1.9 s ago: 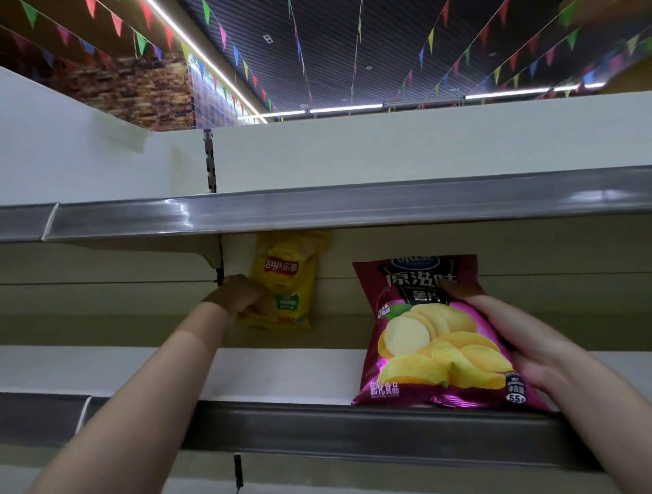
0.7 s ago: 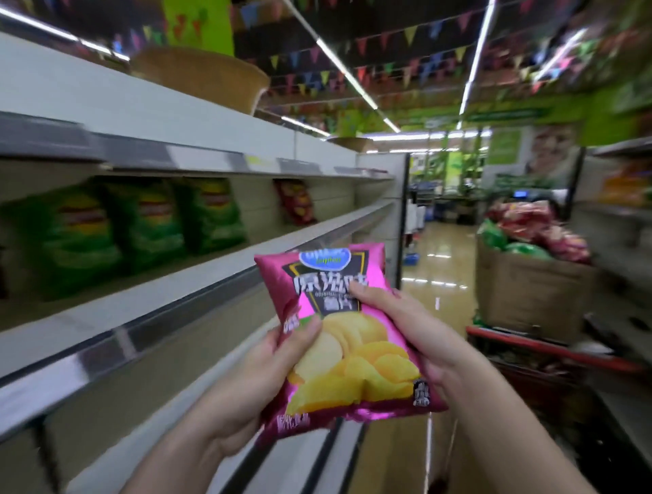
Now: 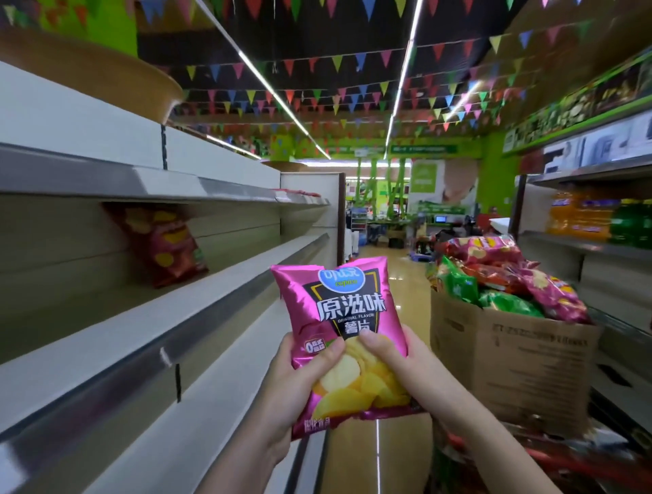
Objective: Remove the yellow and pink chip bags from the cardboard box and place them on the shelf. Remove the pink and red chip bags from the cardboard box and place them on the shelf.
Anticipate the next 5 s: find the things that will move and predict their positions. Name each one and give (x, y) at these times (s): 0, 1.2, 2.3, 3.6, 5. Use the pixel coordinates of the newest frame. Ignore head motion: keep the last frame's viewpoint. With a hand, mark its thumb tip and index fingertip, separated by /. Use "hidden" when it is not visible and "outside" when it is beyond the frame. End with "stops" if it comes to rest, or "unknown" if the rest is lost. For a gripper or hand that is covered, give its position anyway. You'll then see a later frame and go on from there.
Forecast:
magenta Oishi chip bag: (346, 344) (337, 228) (287, 227) (296, 217) hidden
left hand: (347, 353)/(333, 331) (332, 220)/(331, 230) (299, 228)/(288, 226) (306, 219)/(305, 222) (426, 236)/(428, 232)
right hand: (353, 330)/(355, 322) (337, 219)/(334, 234) (298, 218)/(293, 221) (307, 222)/(306, 221) (428, 231)/(424, 230)

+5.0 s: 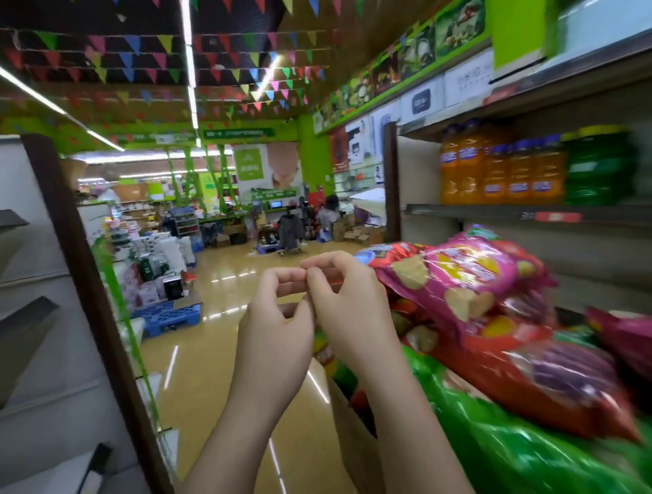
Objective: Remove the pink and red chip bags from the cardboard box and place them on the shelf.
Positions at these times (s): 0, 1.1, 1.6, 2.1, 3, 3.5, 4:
pink Lay's chip bag: (464, 277) (508, 257) (573, 404) outside outside hidden hidden
red Lay's chip bag: (530, 377) (530, 377) (530, 377) (475, 358) outside hidden hidden
left hand: (310, 287)/(315, 276) (541, 285)/(413, 261) (601, 397)/(496, 347) outside/(294, 465) outside/(278, 471) unknown
right hand: (313, 269)/(297, 266) (544, 232)/(509, 273) (601, 287)/(529, 315) (529, 393)/(523, 343) outside/(472, 265) unknown

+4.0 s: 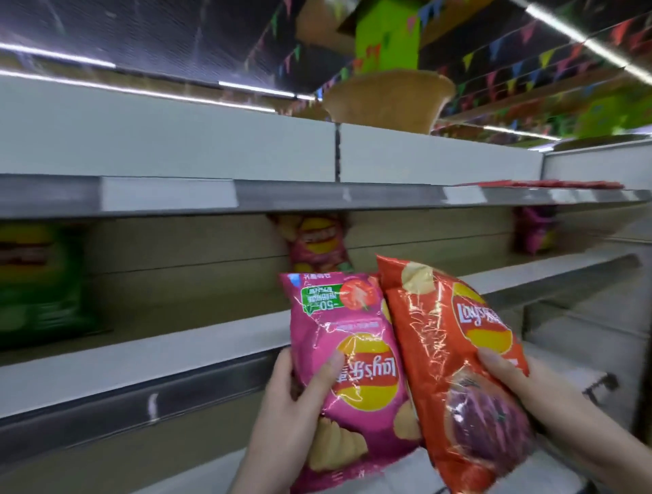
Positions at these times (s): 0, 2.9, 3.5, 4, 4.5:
pink Lay's chip bag: (346, 372) hidden (339, 327) (177, 396) (154, 279)
red Lay's chip bag: (461, 367) hidden (373, 245) stops

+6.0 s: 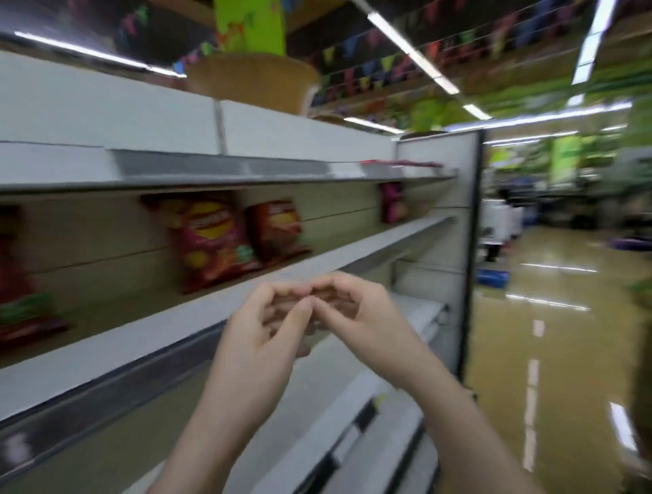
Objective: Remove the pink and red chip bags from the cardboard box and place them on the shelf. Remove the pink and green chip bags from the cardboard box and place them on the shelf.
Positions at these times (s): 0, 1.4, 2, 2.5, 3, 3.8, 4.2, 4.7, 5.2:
pink Lay's chip bag: hidden outside outside outside outside outside (600, 356) (348, 354) (91, 375)
green cucumber Lay's chip bag: hidden outside outside outside outside outside outside (422, 301) (301, 295)
left hand: (305, 297)/(316, 291) outside outside outside outside outside/(630, 307) (487, 251)/(494, 300) (373, 335)/(306, 321) (116, 306)/(100, 344)
right hand: (304, 300)/(294, 293) outside outside outside outside outside outside/(594, 305) (428, 288)/(397, 299) (282, 281)/(285, 293)

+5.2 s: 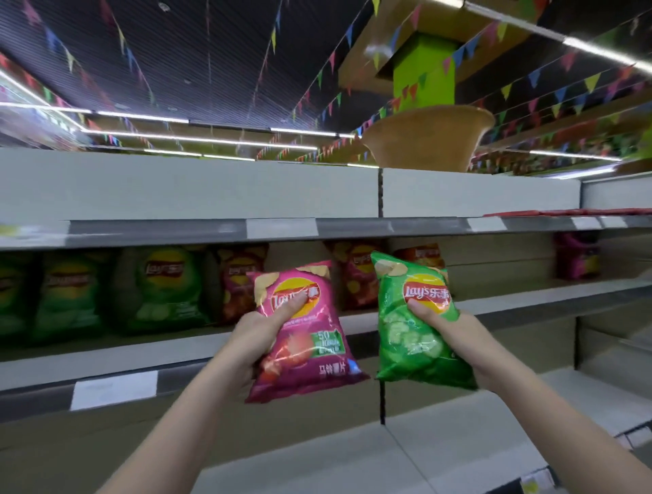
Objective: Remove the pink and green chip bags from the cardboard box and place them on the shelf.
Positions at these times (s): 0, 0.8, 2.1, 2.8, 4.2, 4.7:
pink Lay's chip bag: (298, 331) (306, 289) (302, 275) stops
green cucumber Lay's chip bag: (420, 323) (401, 293) (177, 320) outside outside hidden
left hand: (311, 301)/(300, 322) (306, 283)/(297, 289) (173, 321)/(145, 297) outside outside (407, 445)/(414, 462)
right hand: (404, 308)/(409, 320) (389, 281)/(390, 294) (181, 283)/(175, 308) outside (5, 344)/(5, 340) (432, 454)/(424, 459)

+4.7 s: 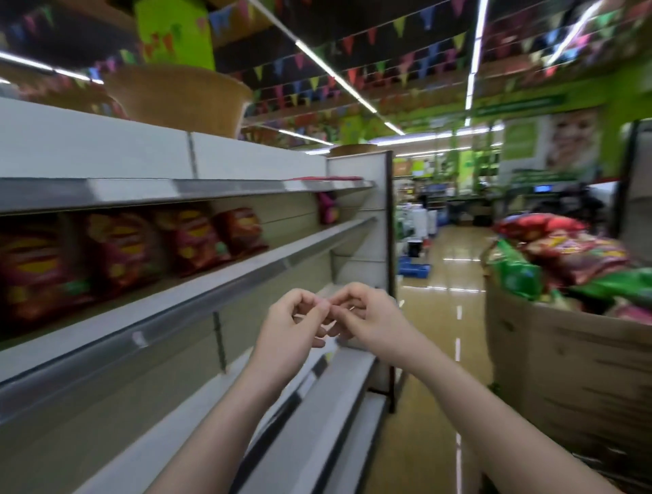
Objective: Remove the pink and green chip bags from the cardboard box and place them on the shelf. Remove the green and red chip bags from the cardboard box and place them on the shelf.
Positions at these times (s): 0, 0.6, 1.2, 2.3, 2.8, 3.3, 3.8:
green Lay's chip bag with small logo: (514, 270) (514, 270) (521, 269) (492, 240) (488, 241) (461, 243) (418, 262)
shiny red foil chip bag: (538, 226) (538, 226) (538, 226) (538, 226) (531, 208) (527, 190) (455, 244)
left hand: (322, 304)/(325, 313) (524, 266)/(529, 269) (494, 258)/(497, 262) (510, 241)/(492, 240) (504, 243)/(488, 241) (477, 240)/(465, 242) (445, 257)/(417, 260)
right hand: (329, 308)/(328, 310) (534, 272)/(534, 274) (525, 261)/(537, 268) (519, 241)/(524, 205) (532, 217)/(532, 201) (539, 170)/(536, 174) (444, 227)/(441, 241)

